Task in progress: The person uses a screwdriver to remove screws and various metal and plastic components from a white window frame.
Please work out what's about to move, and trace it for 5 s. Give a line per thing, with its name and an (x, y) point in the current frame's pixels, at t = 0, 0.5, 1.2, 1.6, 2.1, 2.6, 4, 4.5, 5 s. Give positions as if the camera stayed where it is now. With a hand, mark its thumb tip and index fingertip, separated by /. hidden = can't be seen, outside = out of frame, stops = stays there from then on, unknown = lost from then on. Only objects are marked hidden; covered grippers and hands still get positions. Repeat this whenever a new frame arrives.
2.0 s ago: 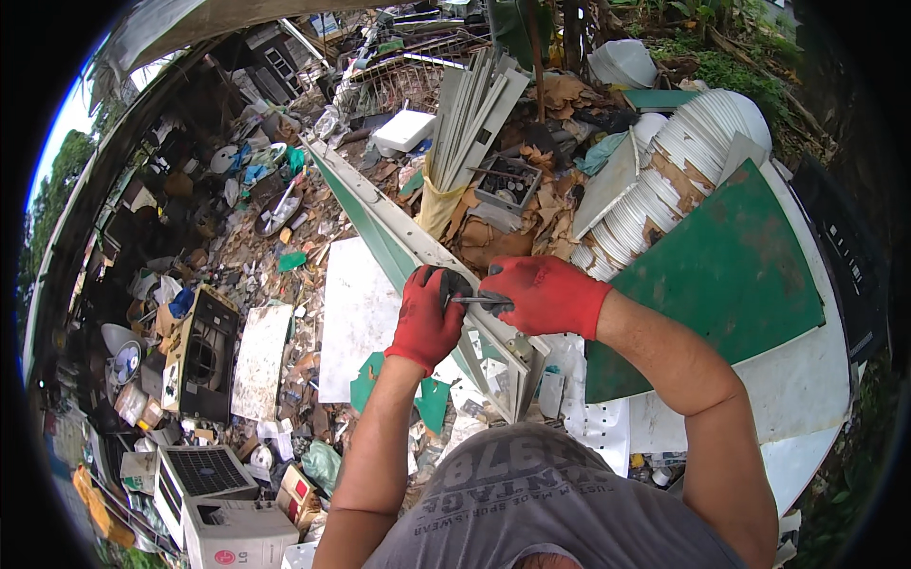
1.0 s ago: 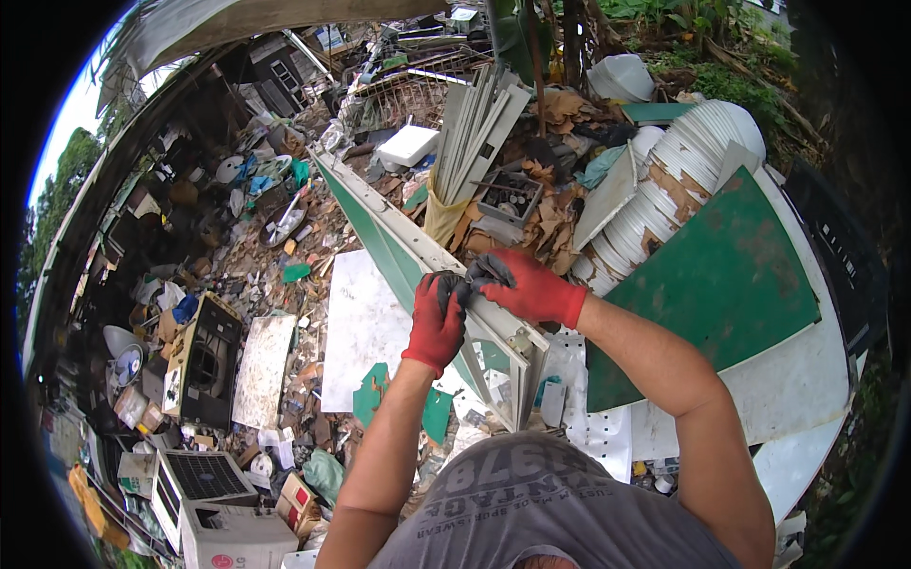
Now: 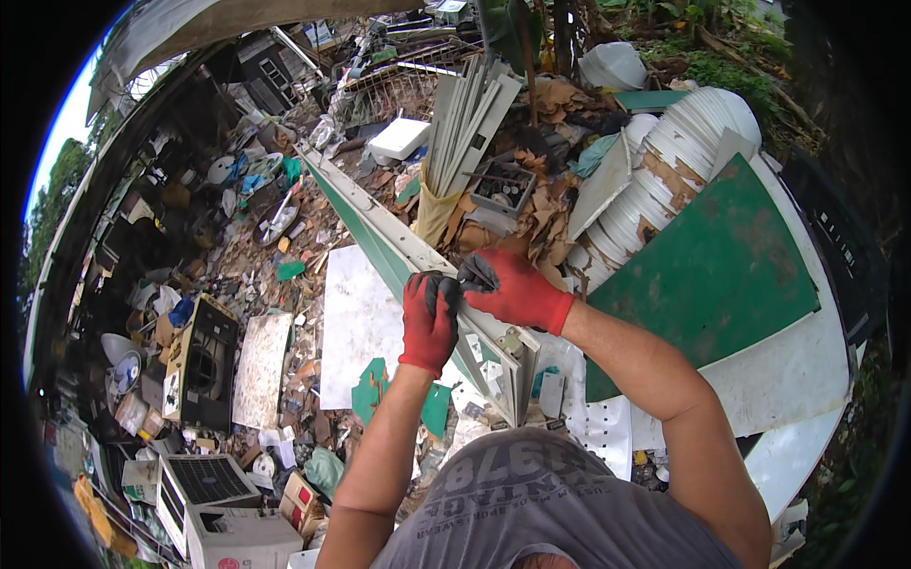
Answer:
white window frame with green panels: (407, 262) (408, 258) (406, 258) (433, 276) (438, 280) (450, 283) stops
black and orange screwdriver: hidden (592, 255) (586, 305) (568, 424) (568, 426) (562, 426) (571, 418) stops
left hand: (447, 295)/(447, 285) (456, 301)/(461, 275) (446, 323)/(456, 290) (484, 371)/(482, 313) (514, 385)/(499, 312) (514, 385)/(509, 314) (516, 378)/(515, 311) (518, 378)/(515, 312) (524, 375)/(516, 313)
right hand: (468, 294)/(471, 272) (563, 251)/(581, 225) (577, 262)/(573, 261) (574, 417)/(571, 408) (583, 457)/(579, 409) (576, 458)/(573, 414) (585, 459)/(583, 411) (592, 440)/(574, 405) (606, 450)/(587, 405)

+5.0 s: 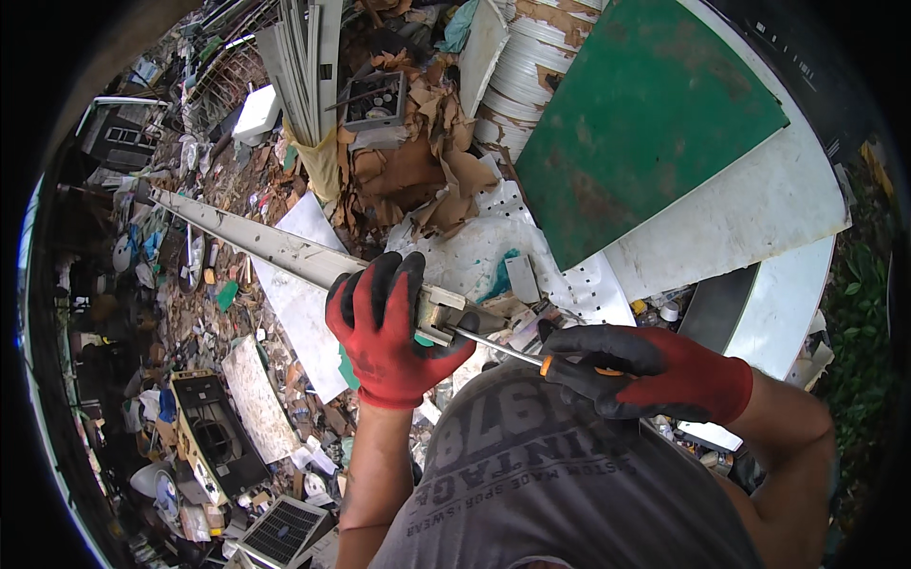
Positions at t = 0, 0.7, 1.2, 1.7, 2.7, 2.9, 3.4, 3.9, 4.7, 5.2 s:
white window frame with green panels: (319, 266) (316, 268) (320, 260) (321, 261) (326, 253) (327, 251) (326, 246) (324, 244) stops
black and orange screwdriver: (545, 366) (557, 355) (545, 364) (541, 362) (552, 349) (546, 352) (560, 338) (553, 337) (559, 330) (570, 309)
left hand: (468, 325)/(417, 263) (466, 326)/(418, 264) (468, 318)/(415, 253) (461, 317)/(412, 250) (460, 308)/(414, 245) (459, 304)/(415, 243) (467, 308)/(416, 239) (463, 301)/(413, 234) (469, 296)/(416, 226) (477, 288)/(426, 219)
right hand: (606, 401)/(561, 342) (598, 400)/(575, 343) (605, 414)/(576, 358) (612, 389)/(575, 372) (616, 386)/(581, 337) (607, 386)/(582, 344) (656, 348)/(619, 306) (631, 378)/(618, 363) (631, 379)/(614, 323) (615, 340)/(603, 289)

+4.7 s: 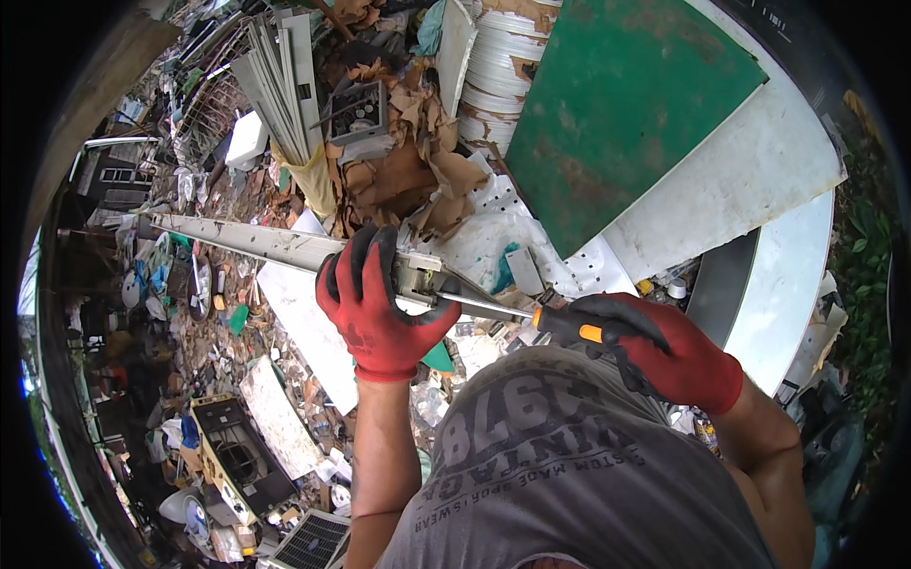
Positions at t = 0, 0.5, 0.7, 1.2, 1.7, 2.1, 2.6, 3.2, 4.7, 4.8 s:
white window frame with green panels: (305, 252) (301, 255) (298, 253) (299, 256) (298, 256) (297, 248) (295, 240) (291, 245) (274, 270) (271, 271)
black and orange screwdriver: (538, 317) (547, 294) (548, 288) (542, 313) (541, 304) (502, 289) (487, 304) (471, 320) (561, 275) (563, 291)
left hand: (450, 293)/(387, 232) (456, 284)/(394, 224) (458, 282)/(396, 221) (455, 289)/(392, 226) (447, 288)/(390, 229) (443, 278)/(389, 228) (446, 287)/(389, 228) (445, 306)/(390, 240) (445, 325)/(384, 270) (442, 328)/(379, 270)
right hand: (620, 360)/(594, 304) (597, 322)/(579, 270) (587, 316)/(564, 256) (500, 302)/(498, 284) (498, 301)/(503, 284) (496, 304)/(477, 265) (467, 298)/(444, 278) (459, 304)/(437, 303) (532, 229)/(523, 235) (534, 245)/(526, 249)

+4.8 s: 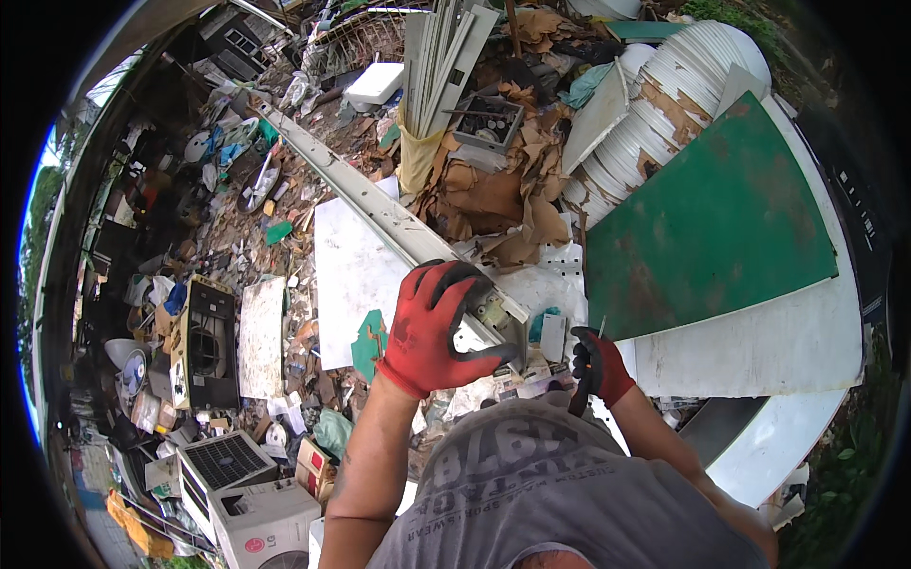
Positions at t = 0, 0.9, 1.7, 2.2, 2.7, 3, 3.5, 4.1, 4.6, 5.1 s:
white window frame with green panels: (387, 222) (395, 219) (386, 230) (371, 240) (372, 238) (372, 241) (368, 242) (360, 261) stops
black and orange screwdriver: (588, 371) (585, 399) (571, 417) (554, 433) (530, 425) (510, 426) (535, 446) (499, 451) (491, 457) (490, 455)
left hand: (499, 350)/(481, 277) (489, 359)/(487, 267) (487, 363)/(513, 296) (474, 377)/(494, 308) (469, 378)/(487, 306) (469, 379)/(484, 307) (471, 377)/(484, 308) (455, 389)/(466, 316) stops
right hand: (586, 322)/(578, 321) (599, 430)/(589, 377) (591, 448)/(571, 400) (570, 459)/(552, 417) (539, 453)/(530, 408) (517, 461)/(517, 413) (538, 478)/(541, 432) (503, 480)/(506, 432) (496, 488)/(499, 443) (487, 489)/(499, 446)

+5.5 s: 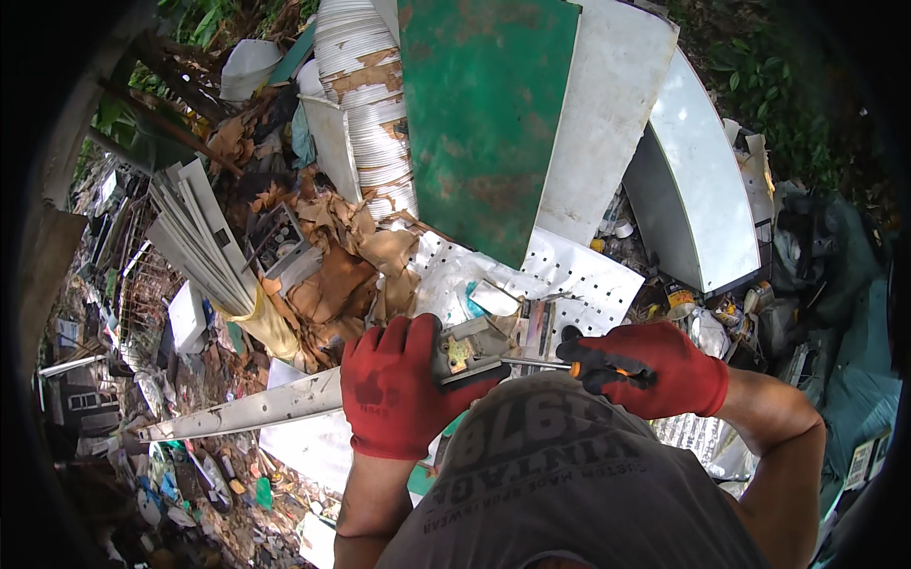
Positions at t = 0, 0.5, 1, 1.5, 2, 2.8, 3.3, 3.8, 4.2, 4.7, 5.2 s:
white window frame with green panels: (302, 400) (301, 396) (297, 395) (295, 393) (292, 375) (307, 362) (294, 347) (304, 334) (307, 330) (301, 351) (298, 362)
black and orange screwdriver: (575, 368) (568, 367) (572, 362) (578, 357) (594, 330) (551, 284) (510, 237) (529, 234) (491, 245) (445, 287) (455, 291)
small brass-colored corner fitting: (458, 351) (458, 351) (458, 351) (458, 351) (458, 351) (458, 351) (458, 351) (458, 351) (458, 351) (458, 351) (426, 292)
left hand: (495, 379)/(431, 329) (487, 381)/(428, 331) (491, 378)/(427, 324) (490, 378)/(427, 321) (490, 360)/(424, 307) (487, 357)/(414, 293) (469, 309)/(391, 274) (460, 295)/(403, 279) (457, 300)/(390, 267) (466, 316)/(365, 274) (471, 326)/(379, 286)
right hand: (610, 391)/(578, 347) (602, 386)/(567, 345) (607, 383)/(572, 341) (612, 380)/(570, 341) (626, 359)/(588, 306) (582, 304)/(547, 269) (547, 248)/(497, 227) (558, 241)/(521, 216) (511, 269)/(461, 232) (465, 288)/(414, 285) (474, 295)/(428, 290)

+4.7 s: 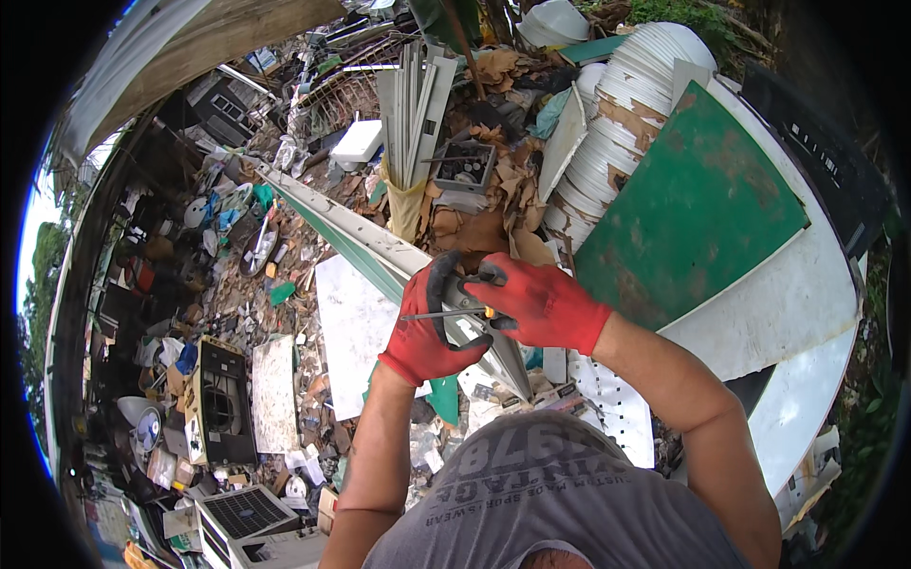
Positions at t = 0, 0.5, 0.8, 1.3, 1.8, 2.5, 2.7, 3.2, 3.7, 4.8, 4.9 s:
white window frame with green panels: (382, 259) (375, 261) (371, 265) (370, 265) (369, 262) (370, 271) (367, 270) (361, 276) (351, 270) (382, 282) (383, 276)
black and orange screwdriver: (488, 312) (491, 320) (496, 324) (496, 326) (492, 342) (617, 416) (605, 386) (520, 223) hidden (528, 405) (527, 401)
small brass-colored corner fitting: (463, 292) (455, 302) (456, 313) (461, 314) (466, 324) hidden hidden hidden hidden hidden hidden
left hand: (482, 339)/(453, 259) (479, 346)/(453, 273) (481, 347)/(457, 294) (480, 352)/(462, 308) (476, 356)/(463, 311) (483, 359)/(473, 314) (481, 363)/(471, 320) (482, 370)/(469, 323) (485, 377)/(472, 312) (366, 221)/(364, 204) (367, 219)/(365, 202)
right hand: (501, 325)/(471, 292) (501, 334)/(475, 303) (505, 338)/(474, 308) (500, 343)/(477, 308) (500, 351)/(478, 321) (608, 396)/(606, 403) (592, 369)/(591, 375) (510, 220)/(504, 220) (491, 391)/(490, 317) (527, 371)/(540, 356) (525, 372)/(538, 356)

